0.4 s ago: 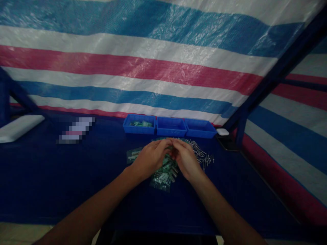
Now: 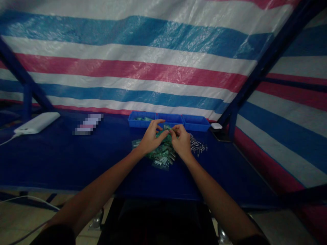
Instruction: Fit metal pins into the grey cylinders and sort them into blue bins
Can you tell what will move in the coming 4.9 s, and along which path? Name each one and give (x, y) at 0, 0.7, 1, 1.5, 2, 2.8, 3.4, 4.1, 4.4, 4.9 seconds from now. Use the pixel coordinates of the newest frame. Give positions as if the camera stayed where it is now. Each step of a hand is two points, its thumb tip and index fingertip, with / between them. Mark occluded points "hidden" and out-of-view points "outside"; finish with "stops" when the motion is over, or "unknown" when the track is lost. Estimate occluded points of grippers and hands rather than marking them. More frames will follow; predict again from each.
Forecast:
small clear bag of green and grey parts: (168, 129) (162, 126) (168, 128) (164, 130) (151, 124) hidden hidden hidden hidden hidden
small clear bag of green parts: hidden hidden hidden hidden (163, 135) (161, 132) (167, 127) (167, 131) (167, 128) (162, 124)
left hand: (168, 131)/(166, 122) (160, 130)/(157, 120) (164, 136)/(167, 135) (162, 129)/(159, 132) (163, 138)/(162, 134) (158, 133)/(160, 132) (161, 127)/(163, 132) (165, 133)/(167, 132) (164, 131)/(165, 133) (158, 126)/(159, 125)
right hand: (172, 130)/(172, 130) (166, 133)/(163, 134) (171, 129)/(167, 137) (173, 137)/(163, 128) (169, 135)/(167, 134) (161, 138)/(160, 132) (173, 131)/(167, 127) (170, 128)/(169, 140) (171, 131)/(166, 130) (171, 130)/(167, 130)

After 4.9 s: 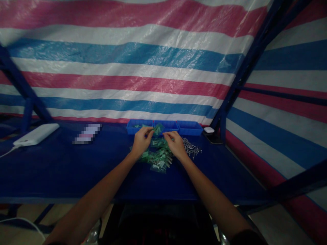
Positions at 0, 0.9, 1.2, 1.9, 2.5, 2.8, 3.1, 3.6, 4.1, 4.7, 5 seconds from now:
small clear bag of green parts: (158, 129) (158, 139) (143, 121) (142, 126) hidden hidden hidden hidden hidden hidden hidden
small clear bag of green parts: hidden hidden (157, 143) (156, 143) (151, 132) (161, 134) (159, 135) (163, 134) (158, 139) (163, 132) (157, 140)
left hand: (154, 132)/(155, 131) (154, 134)/(153, 139) (140, 122)/(142, 126) (155, 147)/(157, 137) (148, 129)/(147, 131) (158, 138)/(156, 136) (156, 137)/(153, 134) (159, 140)/(160, 134) (156, 135)/(154, 139) (158, 136)/(159, 137) (155, 131)/(155, 137)
right hand: (166, 134)/(162, 135) (166, 138)/(159, 134) (162, 138)/(161, 128) (160, 142)/(159, 139) (159, 142)/(159, 142) (167, 131)/(162, 144) (164, 134)/(163, 140) (168, 135)/(169, 135) (164, 141)/(161, 142) (164, 135)/(163, 137) (165, 142)/(157, 135)

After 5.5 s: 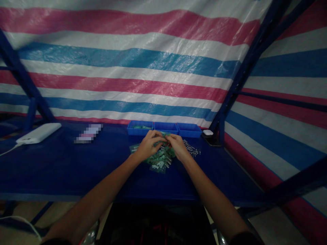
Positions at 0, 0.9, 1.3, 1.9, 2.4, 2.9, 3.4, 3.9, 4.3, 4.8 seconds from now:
small clear bag of green parts: (163, 136) (154, 139) (160, 133) (156, 133) (160, 133) (148, 125) (139, 126) stops
clear bag of grey cylinders and green parts: (158, 166) (158, 166) (158, 166) (158, 166) (158, 166) (158, 166) (157, 169) (157, 152) (158, 140) (165, 135)
left hand: (163, 143)/(167, 142) (149, 136)/(151, 135) (155, 138)/(159, 139) (154, 133)/(154, 133) (157, 135)/(160, 136) (147, 125)/(149, 129) (149, 133)/(149, 138) (157, 138)/(156, 143) (157, 132)/(159, 139) (160, 139)/(162, 138)
right hand: (166, 135)/(166, 141) (165, 133)/(164, 136) (163, 132)/(165, 128) (164, 137)/(160, 136) (164, 133)/(161, 133) (165, 133)/(162, 128) (154, 166)/(154, 156) (156, 148)/(157, 148) (158, 140)/(157, 140) (167, 132)/(163, 135)

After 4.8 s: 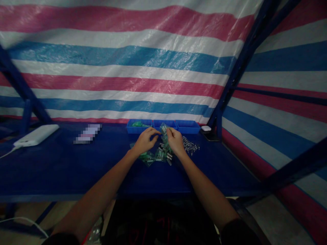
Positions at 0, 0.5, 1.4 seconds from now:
clear bag of grey cylinders and green parts: (164, 132) (152, 129) (140, 138)
left hand: (159, 136)/(162, 135) (151, 129)/(152, 128) (145, 142)/(144, 138)
right hand: (166, 129)/(162, 132) (160, 137)/(156, 133) (147, 126)/(150, 116)

